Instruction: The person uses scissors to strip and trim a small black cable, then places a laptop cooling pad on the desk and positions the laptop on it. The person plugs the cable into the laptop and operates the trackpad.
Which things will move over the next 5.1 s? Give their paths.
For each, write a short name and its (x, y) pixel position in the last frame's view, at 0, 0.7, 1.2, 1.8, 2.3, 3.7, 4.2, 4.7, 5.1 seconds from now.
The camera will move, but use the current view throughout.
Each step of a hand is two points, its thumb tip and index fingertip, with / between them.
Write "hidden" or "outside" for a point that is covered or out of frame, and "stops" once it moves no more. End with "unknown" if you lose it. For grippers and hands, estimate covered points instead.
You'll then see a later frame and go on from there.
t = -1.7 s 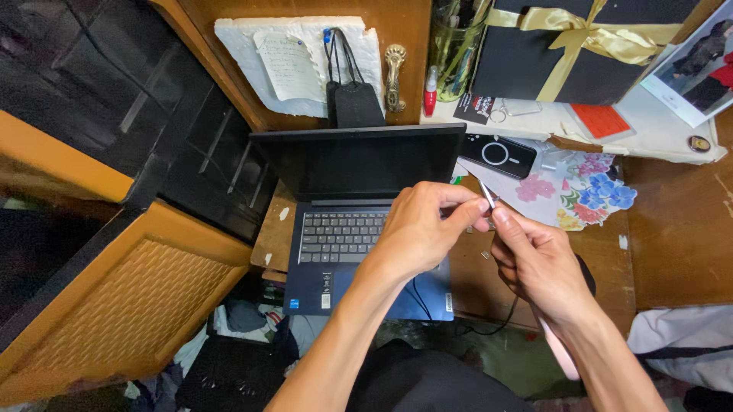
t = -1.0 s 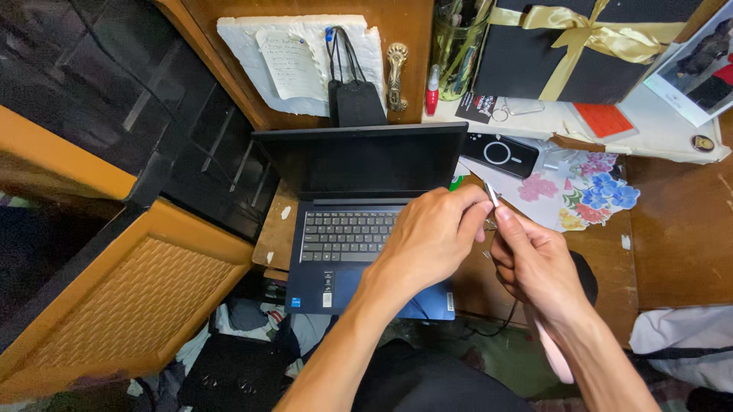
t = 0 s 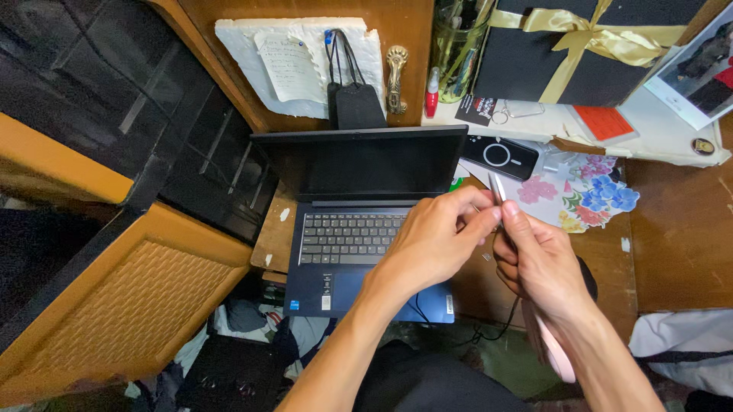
pink-handled scissors: (528, 284) (530, 280) (530, 278) (533, 280) (532, 281) (529, 281) (532, 278) (526, 276) (502, 257)
thin black cable: (418, 304) (425, 304) (428, 304) (439, 305) (444, 300) (443, 303) (445, 302) (423, 297) (424, 275)
left hand: (496, 213)/(490, 219) (500, 202)/(493, 218) (502, 206)/(497, 198) (499, 188)/(492, 225) (503, 200)/(500, 197) (497, 211)/(501, 204) (499, 203)/(492, 239) (494, 199)/(488, 198) (464, 180)/(457, 179)
right hand: (512, 206)/(489, 238) (521, 206)/(496, 232) (521, 202)/(495, 223) (523, 201)/(497, 228) (521, 203)/(510, 241) (517, 206)/(493, 223) (519, 204)/(481, 205) (511, 199)/(488, 221) (479, 176)/(449, 179)

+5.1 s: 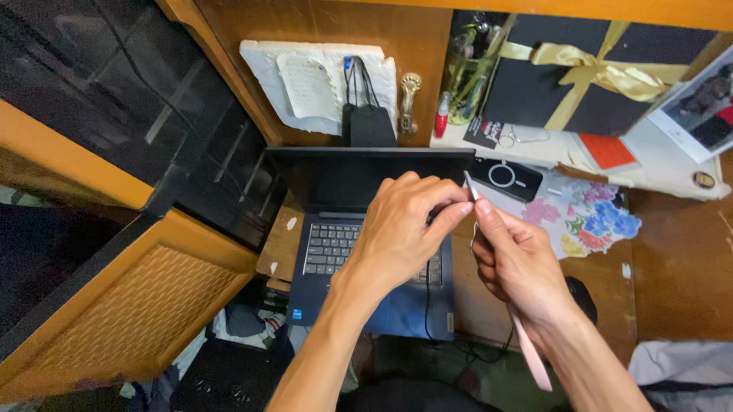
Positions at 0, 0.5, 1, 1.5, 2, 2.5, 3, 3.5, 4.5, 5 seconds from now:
pink-handled scissors: (504, 286) (473, 274) (481, 271) (489, 261) (514, 257) (542, 257) (601, 250) outside outside (586, 255)
thin black cable: (427, 300) (399, 302) (415, 295) (452, 288) (461, 267) (491, 261) (544, 166) (605, 215) (639, 231) (528, 290)
left hand: (469, 210)/(463, 208) (421, 189)/(426, 226) (433, 198)/(431, 192) (435, 177)/(441, 212) (468, 165)/(465, 188) (509, 157)/(505, 184) (546, 131)/(552, 145) (705, 59)/(707, 68) (609, 139)/(605, 145) (438, 238)/(435, 221)
right hand: (484, 205)/(455, 206) (444, 199)/(420, 217) (452, 194)/(422, 193) (460, 187)/(439, 215) (489, 172)/(471, 206) (537, 170)/(512, 203) (574, 158)/(544, 171) (731, 96)/(664, 109) (671, 145)/(652, 157) (531, 208)/(533, 214)

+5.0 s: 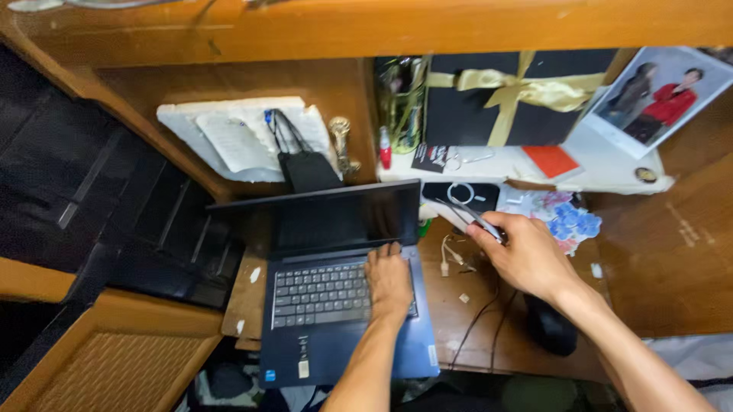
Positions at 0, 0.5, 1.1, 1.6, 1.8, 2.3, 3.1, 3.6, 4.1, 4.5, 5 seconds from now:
pink-handled scissors: (529, 267) (505, 282) (546, 295) (500, 310) (511, 310) (548, 313) (571, 296) (569, 297) (586, 302) (576, 310) (585, 314)
thin black cable: (483, 309) (459, 328) (488, 318) (460, 333) (470, 323) (495, 314) (513, 280) (508, 283) (532, 248) (511, 295) (522, 297)
short white cable piece: (450, 252) (450, 252) (450, 252) (450, 252) (450, 252) (450, 252) (450, 252) (450, 252) (450, 252) (450, 252) (540, 264)
black computer mouse: (551, 325) (551, 325) (551, 325) (551, 325) (551, 325) (551, 325) (551, 325) (551, 325) (551, 325) (551, 325) (555, 302)
floral printed paper: (544, 220) (544, 220) (544, 220) (544, 220) (544, 220) (544, 220) (544, 220) (530, 220) (528, 221) (514, 233) (514, 233)
left hand: (402, 263)/(397, 246) (393, 268)/(398, 259) (459, 260)/(456, 244) (444, 331)/(416, 291) (457, 324)/(439, 284) (468, 276)/(428, 253) (497, 256)/(466, 234) (507, 239)/(482, 211) (544, 253)/(520, 225) (499, 265)/(466, 239) (534, 262)/(513, 234)
right hand: (473, 229)/(477, 233) (456, 250)/(464, 254) (500, 258)/(507, 258) (461, 283)/(469, 286) (473, 283)/(482, 287) (516, 289)/(518, 289) (540, 262)/(542, 261) (540, 262)/(543, 259) (561, 264)/(564, 264) (548, 277)/(552, 274) (541, 300)/(555, 281)

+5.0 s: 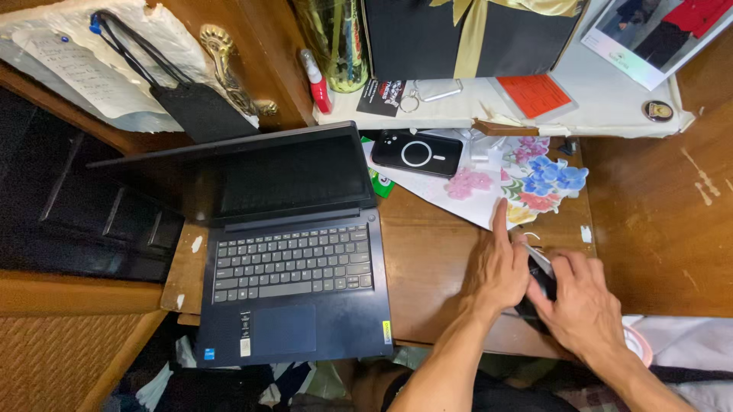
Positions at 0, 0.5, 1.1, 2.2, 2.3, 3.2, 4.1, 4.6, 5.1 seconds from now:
pink-handled scissors: (580, 302) (592, 284) (591, 248) (624, 220) (601, 218) (548, 226) (545, 236) stops
thin black cable: (501, 279) (515, 283) (499, 286) (522, 194) (505, 199) (475, 212) (479, 232) stops
dark blue laptop: (286, 236) (286, 236) (286, 236) (286, 236) (286, 236) (286, 236) (284, 249) (291, 251) (362, 249)
short white cable piece: (529, 237) (506, 255) stops
black computer mouse: (538, 292) (556, 278) (558, 286) stops
left hand: (520, 235)/(498, 199) (507, 292)/(478, 250) (488, 309)/(480, 297) (525, 212)/(560, 229) (521, 226)/(531, 236) (442, 257)/(421, 231) (215, 315)/(183, 315) (230, 316)/(210, 309) (285, 313)/(269, 300)
right hand: (526, 283)/(547, 259) (550, 244)/(573, 243) (557, 212)/(572, 203) (570, 158)/(577, 181) (542, 165)/(556, 182) (511, 215)/(506, 186) (360, 296)/(384, 272) (372, 295)/(396, 282) (447, 298)/(471, 287)

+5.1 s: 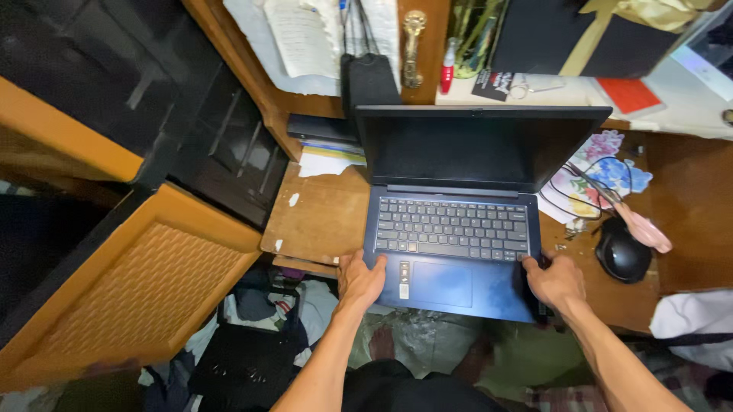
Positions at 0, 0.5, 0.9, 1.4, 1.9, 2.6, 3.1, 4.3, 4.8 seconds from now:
dark blue laptop: (456, 208) (491, 208) (496, 206) outside stops
black laptop cooling pad: (243, 366) (243, 366) (243, 366) (243, 366) (243, 366) (243, 366) (243, 366) (185, 353) (185, 355)
left hand: (383, 257)/(362, 248) (422, 256)/(406, 247) (421, 249)/(408, 233) (277, 225)/(279, 231) outside outside outside outside outside
right hand: (525, 258)/(542, 253) (562, 262)/(585, 252) (528, 238)/(533, 235) (280, 216)/(283, 211) outside outside outside outside outside

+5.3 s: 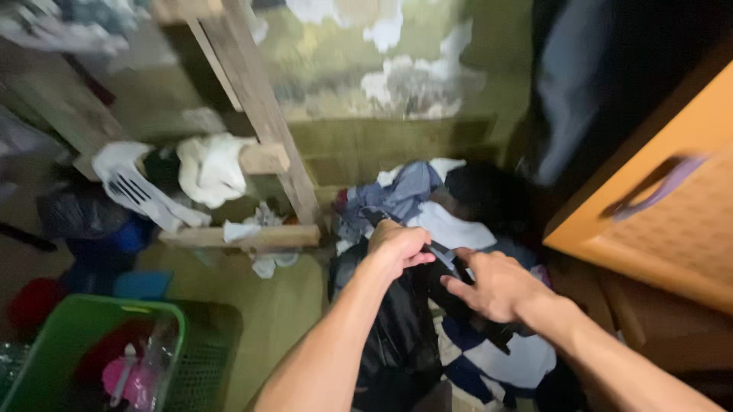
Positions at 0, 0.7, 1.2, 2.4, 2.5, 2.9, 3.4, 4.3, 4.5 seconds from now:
black laptop cooling pad: (441, 261) (423, 251) (430, 184) (543, 208) (541, 219) (552, 264) (570, 313) (726, 410) outside
left hand: (428, 237)/(425, 242) (364, 223)/(342, 232) (336, 228)/(271, 207) (453, 292)/(471, 275) (452, 308)/(469, 286) outside/(500, 393) outside outside outside
right hand: (443, 280)/(460, 253) (594, 206)/(571, 222) outside outside outside outside outside outside outside

